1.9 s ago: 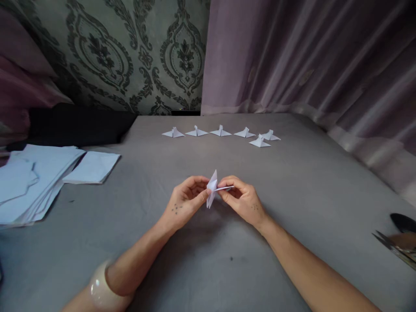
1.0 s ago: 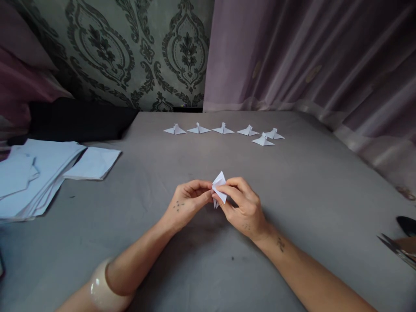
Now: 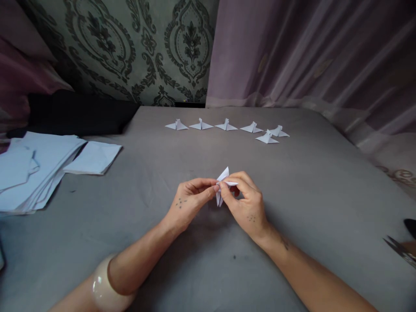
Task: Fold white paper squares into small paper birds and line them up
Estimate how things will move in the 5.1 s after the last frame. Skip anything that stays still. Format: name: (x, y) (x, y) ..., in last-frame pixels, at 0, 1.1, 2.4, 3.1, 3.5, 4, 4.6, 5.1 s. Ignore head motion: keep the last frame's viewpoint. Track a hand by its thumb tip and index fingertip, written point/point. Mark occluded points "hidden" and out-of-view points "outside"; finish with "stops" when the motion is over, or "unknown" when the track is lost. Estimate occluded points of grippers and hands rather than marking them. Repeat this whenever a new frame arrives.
partly folded white paper bird: (222, 185) (215, 180) (220, 183) (216, 180) (217, 181) (217, 184) (218, 191) (215, 190)
left hand: (222, 187)/(222, 185) (209, 176)/(210, 178) (218, 182)/(215, 185) (211, 180)/(207, 182) (213, 182)/(208, 184) (216, 183)/(212, 177) (220, 186)/(219, 190) (218, 184)/(216, 191)
right hand: (224, 186)/(222, 187) (230, 177)/(224, 180) (220, 182)/(219, 185) (217, 184)/(218, 178) (220, 182)/(214, 184) (219, 183)/(211, 184) (220, 185)/(214, 182) (227, 175)/(216, 189)

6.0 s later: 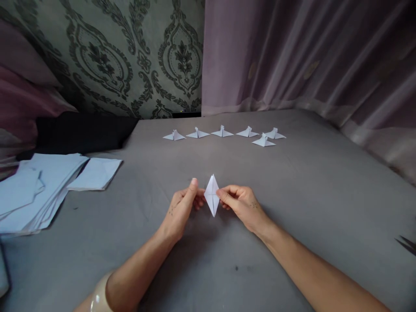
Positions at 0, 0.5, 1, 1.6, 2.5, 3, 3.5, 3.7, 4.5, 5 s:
partly folded white paper bird: (213, 195) (213, 195) (213, 190) (213, 188) (231, 236) (222, 214) (229, 217) (230, 216) (230, 216) (228, 220)
left hand: (202, 181)/(210, 200) (211, 190)/(211, 199) (204, 182)/(209, 196) (209, 188)/(210, 191) (226, 234)/(231, 216) (224, 217)/(222, 211) (230, 220)/(224, 215) (230, 221)/(225, 218) (230, 217)/(230, 214) (235, 221)/(232, 219)
right hand: (217, 190)/(216, 198) (220, 187)/(218, 199) (224, 193)/(214, 192) (218, 190)/(219, 188) (241, 238)/(233, 226) (226, 215)/(226, 205) (229, 225)/(226, 213) (228, 226)/(227, 213) (234, 220)/(236, 206) (232, 221)/(230, 209)

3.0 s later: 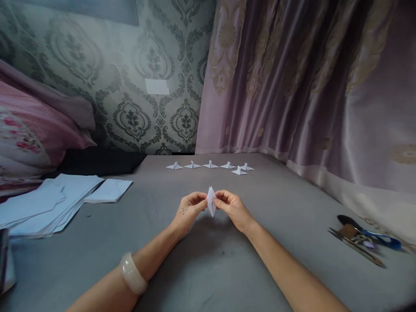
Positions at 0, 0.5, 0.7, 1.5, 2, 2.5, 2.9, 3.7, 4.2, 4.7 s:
partly folded white paper bird: (211, 201) (215, 202) (216, 201) (216, 202) (215, 204) (217, 204) (219, 203) (219, 212) (213, 204) (216, 205)
left hand: (212, 200)/(211, 201) (216, 202)/(212, 204) (216, 203)/(213, 204) (216, 202)/(216, 201) (219, 202)/(217, 205) (221, 205)/(217, 209) (220, 205)/(217, 210) (223, 209)/(219, 213) (214, 202)/(211, 207) (216, 201)/(215, 204)
right hand: (214, 198)/(213, 198) (216, 207)/(214, 202) (215, 206)/(214, 201) (218, 204)/(220, 197) (217, 203)/(216, 200) (222, 199)/(221, 201) (219, 202)/(217, 204) (221, 201)/(223, 202) (214, 206)/(213, 201) (218, 203)/(217, 208)

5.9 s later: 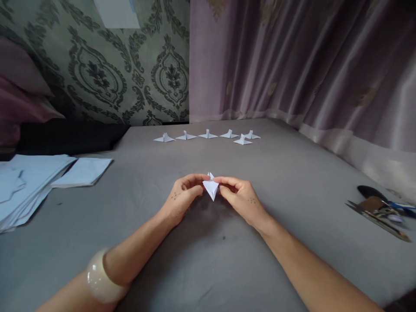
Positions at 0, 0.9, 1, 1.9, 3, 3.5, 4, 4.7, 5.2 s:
left hand: (204, 191)/(211, 180) (204, 193)/(209, 192) (204, 192)/(209, 193) (205, 187)/(205, 192) (202, 186)/(209, 187) (201, 191)/(211, 190) (203, 198)/(212, 195) (208, 196)/(213, 191) (210, 198)/(212, 191)
right hand: (219, 186)/(212, 181) (218, 193)/(212, 192) (218, 192)/(213, 192) (216, 186)/(216, 190) (217, 187)/(216, 191) (217, 188)/(217, 193) (223, 194)/(213, 193) (228, 193)/(219, 192) (226, 189)/(216, 184)

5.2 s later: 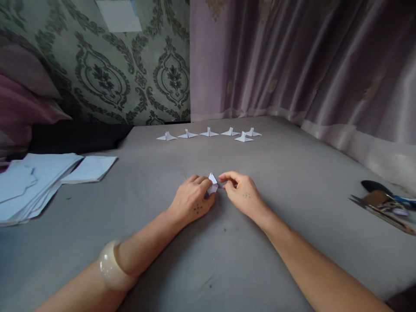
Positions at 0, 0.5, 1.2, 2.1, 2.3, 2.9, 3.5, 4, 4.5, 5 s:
left hand: (212, 193)/(213, 186) (205, 183)/(209, 175) (215, 184)/(213, 181) (198, 193)/(206, 188) (201, 190)/(205, 190) (204, 185)/(204, 189) (206, 185)/(203, 190) (204, 186)/(201, 187) (205, 196)/(209, 196) (196, 187)/(205, 181)
right hand: (228, 184)/(218, 179) (216, 185)/(217, 180) (218, 179)/(216, 180) (219, 193)/(213, 190) (218, 190)/(213, 190) (217, 185)/(216, 190) (217, 186)/(215, 190) (216, 187)/(216, 190) (219, 191)/(211, 193) (227, 188)/(217, 181)

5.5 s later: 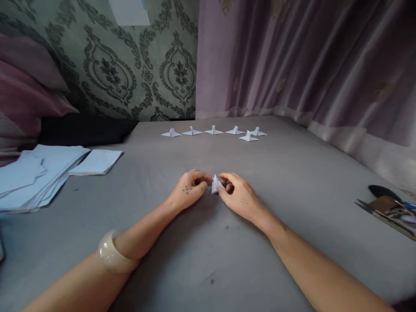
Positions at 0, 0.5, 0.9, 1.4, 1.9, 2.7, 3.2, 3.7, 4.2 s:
left hand: (203, 184)/(213, 182) (196, 177)/(206, 175) (204, 186)/(212, 183) (208, 189)/(214, 188) (208, 192)/(214, 191) (218, 190)/(220, 193) (213, 182)/(214, 178) (208, 179)/(216, 174) (212, 182)/(213, 185)
right hand: (222, 188)/(218, 180) (224, 192)/(212, 191) (219, 193)/(218, 194) (219, 192)/(221, 188) (223, 193)/(223, 189) (220, 193)/(222, 188) (221, 192)/(221, 184) stops

